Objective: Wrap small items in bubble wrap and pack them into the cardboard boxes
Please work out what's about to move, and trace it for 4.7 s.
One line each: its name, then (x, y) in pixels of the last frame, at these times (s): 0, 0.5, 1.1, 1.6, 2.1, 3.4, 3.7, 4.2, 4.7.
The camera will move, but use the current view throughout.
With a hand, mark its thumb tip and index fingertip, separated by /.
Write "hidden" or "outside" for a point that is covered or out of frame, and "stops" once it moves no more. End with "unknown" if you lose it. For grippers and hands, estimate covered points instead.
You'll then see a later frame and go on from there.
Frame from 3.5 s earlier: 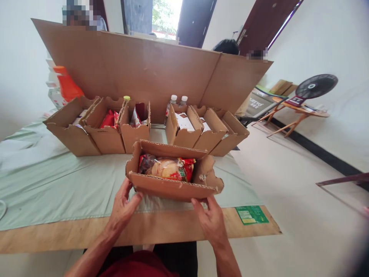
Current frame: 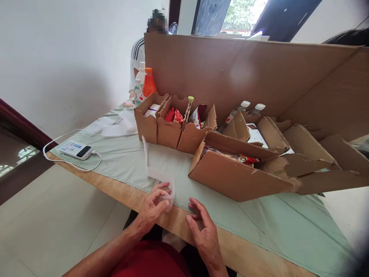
bubble wrap strip: (157, 171) (180, 189) (211, 219) (201, 214) (197, 212) (194, 211) (201, 216) (173, 194) (170, 193)
left hand: (172, 201)/(170, 203) (175, 211)/(186, 192) (158, 184)/(164, 187) (158, 206)/(166, 198) (180, 210)/(187, 198) (162, 193)/(161, 186) (161, 189)/(162, 187) (173, 155)/(178, 144) (143, 208)/(163, 199)
right hand: (188, 215)/(190, 200) (204, 216)/(195, 213) (262, 252)/(241, 235) (268, 268)/(258, 243) (195, 214)/(191, 200) (237, 220)/(236, 217) (245, 232)/(242, 231) (183, 223)/(179, 205) (180, 217)/(174, 213)

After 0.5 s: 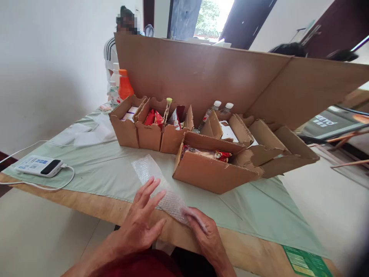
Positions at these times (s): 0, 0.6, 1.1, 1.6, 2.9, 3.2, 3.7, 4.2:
bubble wrap strip: (163, 192) (194, 217) (186, 212) (182, 211) (179, 211) (186, 214) (157, 197) (154, 198)
left hand: (158, 217)/(167, 195) (140, 191)/(148, 192) (142, 214)/(150, 203) (166, 212)/(171, 199) (147, 199)/(145, 192) (144, 195)/(146, 192) (155, 157)/(159, 146) (125, 220)/(146, 205)
right hand: (187, 215)/(179, 213) (238, 238)/(220, 226) (244, 249)/(235, 228) (180, 214)/(176, 200) (218, 211)/(217, 208) (224, 222)/(222, 221) (168, 226)/(163, 208) (164, 221)/(159, 218)

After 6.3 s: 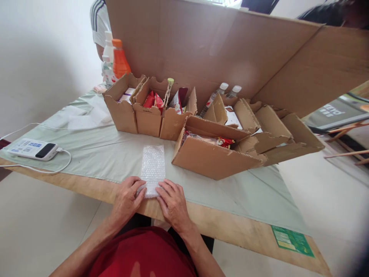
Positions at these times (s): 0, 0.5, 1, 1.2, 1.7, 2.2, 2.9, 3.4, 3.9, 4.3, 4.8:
bubble wrap strip: (153, 172) (155, 176) (154, 175) (156, 178) (155, 177) (154, 181) (155, 179) (154, 188) (160, 192) (167, 188) (261, 165)
left hand: (144, 188)/(146, 184) (144, 189)/(147, 186) (145, 195)/(149, 185) (146, 193)/(150, 189) (148, 192)/(151, 181) (150, 188)/(150, 174) (148, 189)/(148, 182) (154, 190)/(156, 180) (157, 191)/(160, 179) (164, 183)/(167, 176) (198, 159)/(205, 134)
right hand: (161, 196)/(154, 190) (165, 194)/(162, 184) (163, 193)/(158, 187) (164, 194)/(161, 185) (164, 190)/(159, 184) (164, 191)/(160, 182) (166, 184)/(162, 179) (163, 196)/(164, 182) (167, 202)/(164, 193) (173, 203)/(174, 188) (275, 178)/(276, 169)

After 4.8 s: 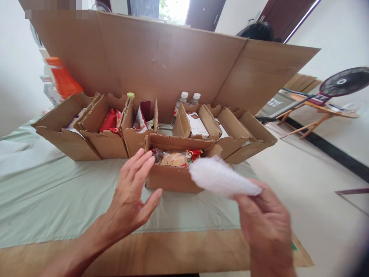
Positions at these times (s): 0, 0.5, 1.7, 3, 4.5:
cardboard box with clear and red snack bag: (183, 164) (186, 164) (182, 165) (169, 191) (189, 170)
bubble wrap strip: (222, 178) (208, 166) (205, 168) (197, 201) (193, 181)
left hand: (157, 187)/(157, 158) (160, 172)/(166, 170) (157, 177)/(146, 156) (139, 216)/(130, 184) unknown
right hand: (236, 192)/(236, 179) (209, 162)/(215, 163) (218, 185)/(218, 172) (209, 228)/(205, 202) (200, 200)/(198, 194)

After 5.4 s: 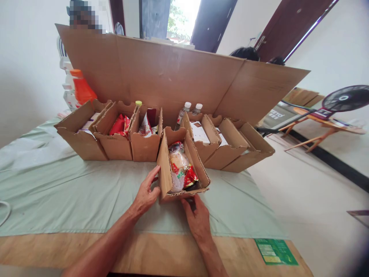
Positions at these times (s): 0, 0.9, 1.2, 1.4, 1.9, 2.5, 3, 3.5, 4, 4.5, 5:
cardboard box with clear and red snack bag: (180, 165) (167, 135) stops
cardboard box with white and maroon packet: (146, 135) (146, 135) (146, 135) (146, 135) (146, 135) (146, 135) (141, 137) (147, 194) (174, 204) (187, 168) (184, 167)
left hand: (158, 189)/(161, 167) (155, 179)/(154, 172) (155, 180)/(154, 172) (155, 180)/(153, 172) (154, 186)/(154, 179) (154, 186)/(155, 179) (127, 207)/(131, 197) (99, 208)/(99, 194) (132, 218)/(131, 191) (148, 198)/(147, 175) (68, 167)/(67, 157)
right hand: (184, 198)/(184, 197) (167, 168)/(168, 154) (166, 177)/(164, 170) (167, 177)/(164, 173) (183, 144)/(182, 139) (173, 146)/(172, 135) (150, 142)/(146, 142) (178, 222)/(171, 224) (196, 253)/(201, 227) (198, 193)/(201, 184) (194, 203)/(195, 198)

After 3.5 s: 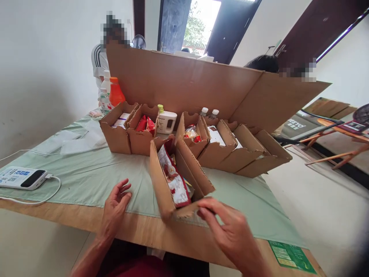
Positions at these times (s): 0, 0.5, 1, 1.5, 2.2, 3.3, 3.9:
cardboard box with white and maroon packet: (178, 179) (195, 194) (206, 166) stops
bubble wrap strip: hidden hidden hidden (86, 141) (88, 151) (145, 205) (176, 207)
left hand: (131, 191)/(127, 181) (157, 203)/(154, 181) (168, 190)/(167, 170) (102, 156)/(101, 148) (85, 157)/(87, 150) (110, 200)/(106, 197) (133, 198)/(131, 181)
right hand: (203, 205)/(196, 207) (213, 240)/(217, 220) (214, 190)/(216, 184) (209, 200)/(209, 197) (213, 201)/(212, 198) (180, 209)/(180, 196) (215, 212)/(218, 202)

